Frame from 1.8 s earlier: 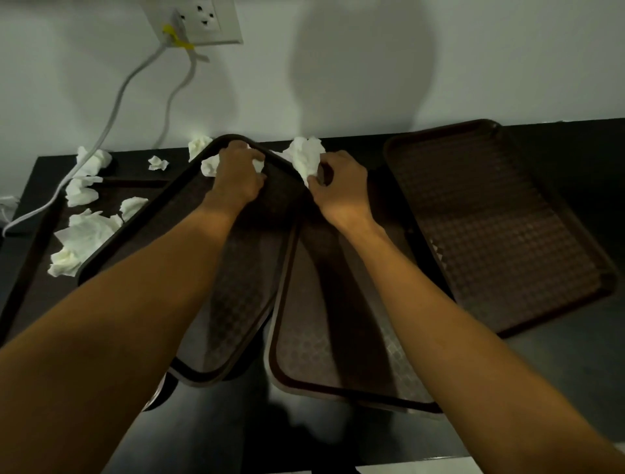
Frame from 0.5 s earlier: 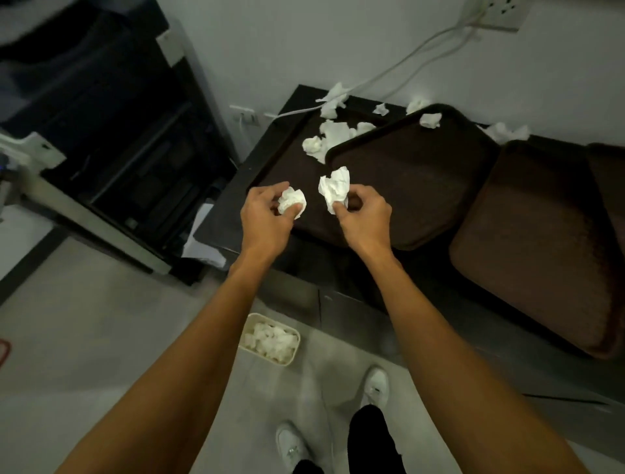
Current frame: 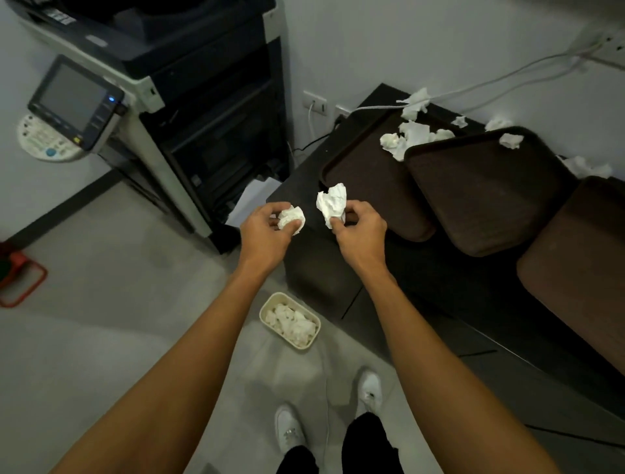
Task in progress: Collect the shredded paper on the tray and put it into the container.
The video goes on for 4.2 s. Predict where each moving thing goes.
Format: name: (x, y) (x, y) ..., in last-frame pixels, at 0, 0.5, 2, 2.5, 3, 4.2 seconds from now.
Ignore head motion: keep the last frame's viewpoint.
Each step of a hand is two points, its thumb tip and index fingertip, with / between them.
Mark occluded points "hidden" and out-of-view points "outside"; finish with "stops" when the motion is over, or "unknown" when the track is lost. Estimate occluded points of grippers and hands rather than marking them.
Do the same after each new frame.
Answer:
crumpled white paper ball: (291, 219) (265, 249) (267, 311) hidden hidden hidden
large crumpled white paper wad: (332, 203) (292, 235) (300, 323) hidden hidden hidden
left hand: (299, 221)/(290, 207) (271, 250)/(262, 240) (272, 312)/(267, 307) (279, 321)/(274, 317) (270, 297)/(266, 293) (499, 146)/(485, 132)
right hand: (335, 219)/(337, 209) (297, 248)/(297, 237) (300, 323)/(303, 308) (297, 323)/(300, 310) (283, 301)/(286, 283) (536, 163)/(552, 141)

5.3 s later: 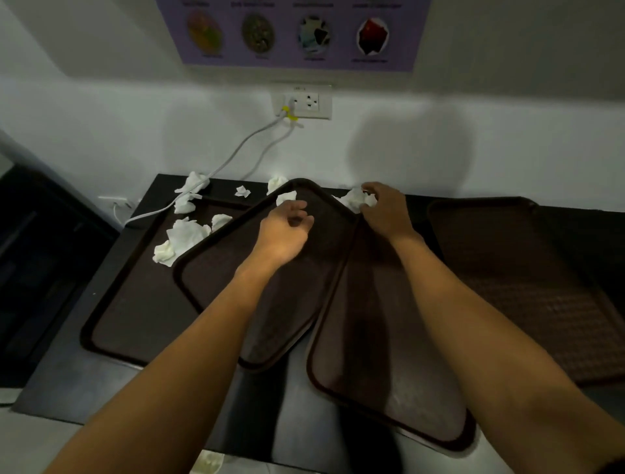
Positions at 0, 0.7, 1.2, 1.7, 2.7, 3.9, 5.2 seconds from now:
loosely crumpled white paper piece: (356, 198) (360, 191) (377, 191) (365, 225) (369, 228) (289, 275) outside
small crumpled white paper piece: (286, 198) (286, 198) (286, 198) (286, 198) (290, 199) (230, 261) outside
left hand: (310, 216)/(306, 205) (305, 218)/(301, 207) (325, 214)/(324, 204) (302, 226)/(303, 214) (290, 208)/(293, 193) (232, 274)/(227, 258) outside
right hand: (363, 209)/(364, 192) (375, 191)/(370, 186) (397, 184)/(392, 176) (358, 221)/(368, 213) (366, 234)/(363, 226) (289, 273)/(289, 261) outside

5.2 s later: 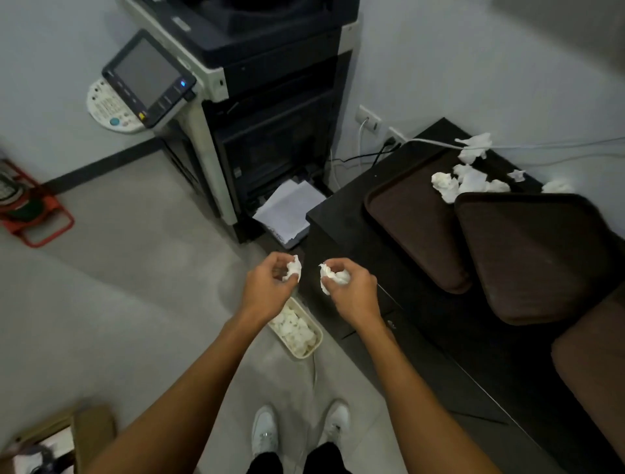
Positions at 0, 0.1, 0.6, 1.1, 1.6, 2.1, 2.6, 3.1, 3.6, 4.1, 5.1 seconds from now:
loosely crumpled white paper piece: (333, 278) (327, 285) (315, 308) (294, 330) hidden hidden hidden hidden hidden hidden hidden
small crumpled white paper piece: (293, 269) (290, 277) (279, 305) (270, 320) (266, 328) (289, 325) hidden hidden hidden hidden hidden
left hand: (298, 273)/(294, 260) (294, 284)/(289, 271) (284, 309)/(280, 303) (273, 324)/(271, 319) (269, 330)/(267, 326) (290, 326)/(291, 322) (296, 339)/(296, 324) (284, 319)/(283, 309) (300, 261)/(299, 247) (421, 198)/(420, 172) (454, 180)/(458, 181)
right hand: (326, 279)/(326, 265) (321, 287)/(321, 276) (309, 312)/(308, 303) (289, 334)/(292, 328) (292, 333)/(293, 331) (299, 344)/(311, 321) (302, 346)/(311, 322) (296, 325)/(307, 303) (313, 275)/(334, 245) (466, 216)/(494, 185) (493, 189)/(505, 167)

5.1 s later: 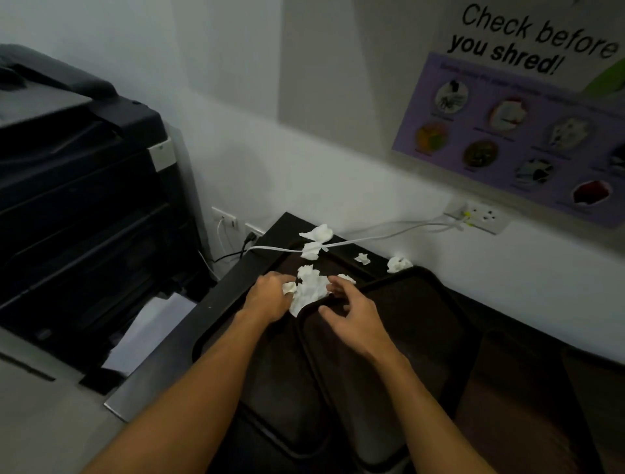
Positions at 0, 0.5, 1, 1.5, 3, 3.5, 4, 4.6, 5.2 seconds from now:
crumpled white paper wad: (289, 287) (275, 287) (244, 289) (236, 296) (212, 317) (204, 337) (126, 434) outside outside
wide wrinkled white paper piece: (310, 291) (302, 294) (277, 300) (269, 305) (255, 324) (256, 329) (177, 426) outside outside
left hand: (293, 294)/(297, 294) (273, 288)/(275, 276) (241, 287)/(241, 275) (233, 295)/(232, 284) (208, 315)/(208, 303) (196, 340)/(198, 326) (108, 452)/(113, 425) outside outside
right hand: (321, 308)/(329, 278) (311, 297)/(318, 272) (279, 308)/(283, 286) (275, 317)/(274, 288) (263, 336)/(250, 323) (252, 340)/(250, 325) (161, 448)/(159, 422) outside outside

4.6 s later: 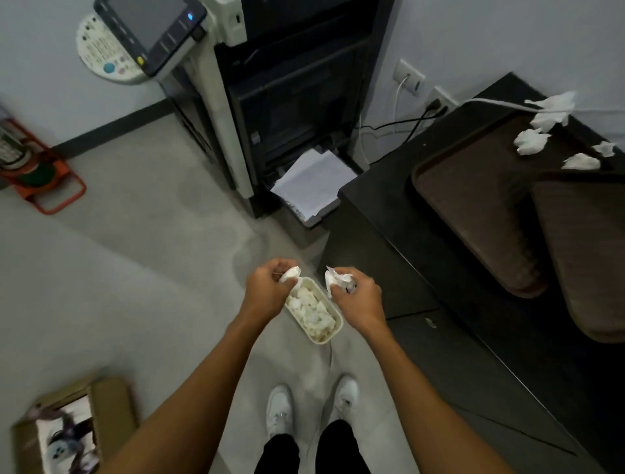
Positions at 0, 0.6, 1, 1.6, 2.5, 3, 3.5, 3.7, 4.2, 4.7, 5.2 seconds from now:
crumpled white paper wad: (290, 275) (290, 303) (282, 308) (310, 316) hidden hidden hidden hidden hidden hidden hidden
wide wrinkled white paper piece: (339, 281) (323, 306) (299, 307) hidden hidden hidden hidden hidden hidden hidden hidden
crumpled white paper ball: (531, 142) (531, 142) (531, 142) (531, 142) (531, 142) (531, 142) (531, 142) (531, 142) (531, 142) (532, 139) (518, 144)
small crumpled white paper wad: (581, 162) (581, 162) (581, 162) (581, 162) (581, 162) (581, 162) (581, 162) (581, 162) (581, 162) (583, 164) (550, 171)
left hand: (294, 280)/(295, 269) (293, 305)/(296, 301) (284, 308)/(286, 305) (313, 314)/(313, 311) (308, 324)/(309, 315) (304, 297)/(305, 284) (393, 239)/(390, 208) (465, 216)/(461, 182) (592, 152)/(591, 120) (602, 127)/(598, 106) (576, 126)/(570, 109)
right hand: (334, 287)/(333, 272) (321, 310)/(321, 303) (302, 314)/(303, 301) (330, 319)/(331, 307) (332, 319)/(334, 306) (339, 306)/(340, 281) (438, 261)/(450, 223) (524, 251)/(545, 209) outside outside (579, 161)/(579, 149)

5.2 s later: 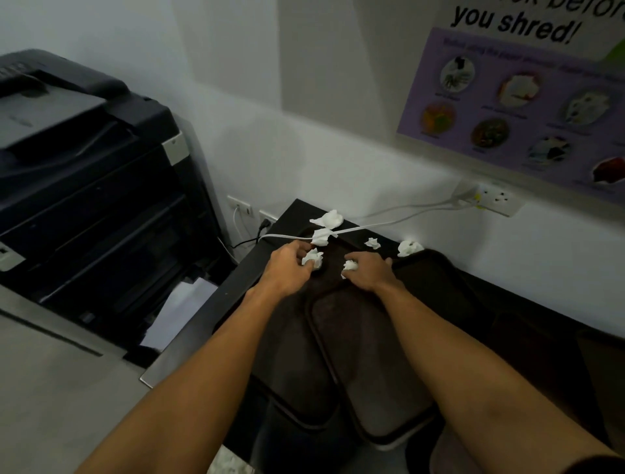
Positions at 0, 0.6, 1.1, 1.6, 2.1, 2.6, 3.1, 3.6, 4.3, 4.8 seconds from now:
crumpled white paper ball: (312, 258) (315, 258) (314, 265) (280, 277) (182, 355) (135, 437) outside (191, 470) (207, 460) hidden
small crumpled white paper wad: (350, 267) (352, 264) (362, 278) (327, 291) (216, 369) (162, 452) (204, 467) (233, 459) (235, 462) hidden
left hand: (312, 262)/(309, 246) (319, 261)/(316, 248) (320, 267)/(322, 261) (284, 288)/(285, 275) (155, 393)/(157, 376) outside/(98, 465) outside outside/(179, 471) (198, 473)/(194, 461) (212, 467)/(212, 457)
right hand: (343, 272)/(345, 258) (349, 263)/(352, 251) (359, 277)/(365, 264) (322, 297)/(327, 281) (191, 396)/(197, 374) outside/(132, 472) outside/(190, 469) (221, 472)/(222, 459) (227, 472)/(226, 456) (241, 473)/(244, 451)

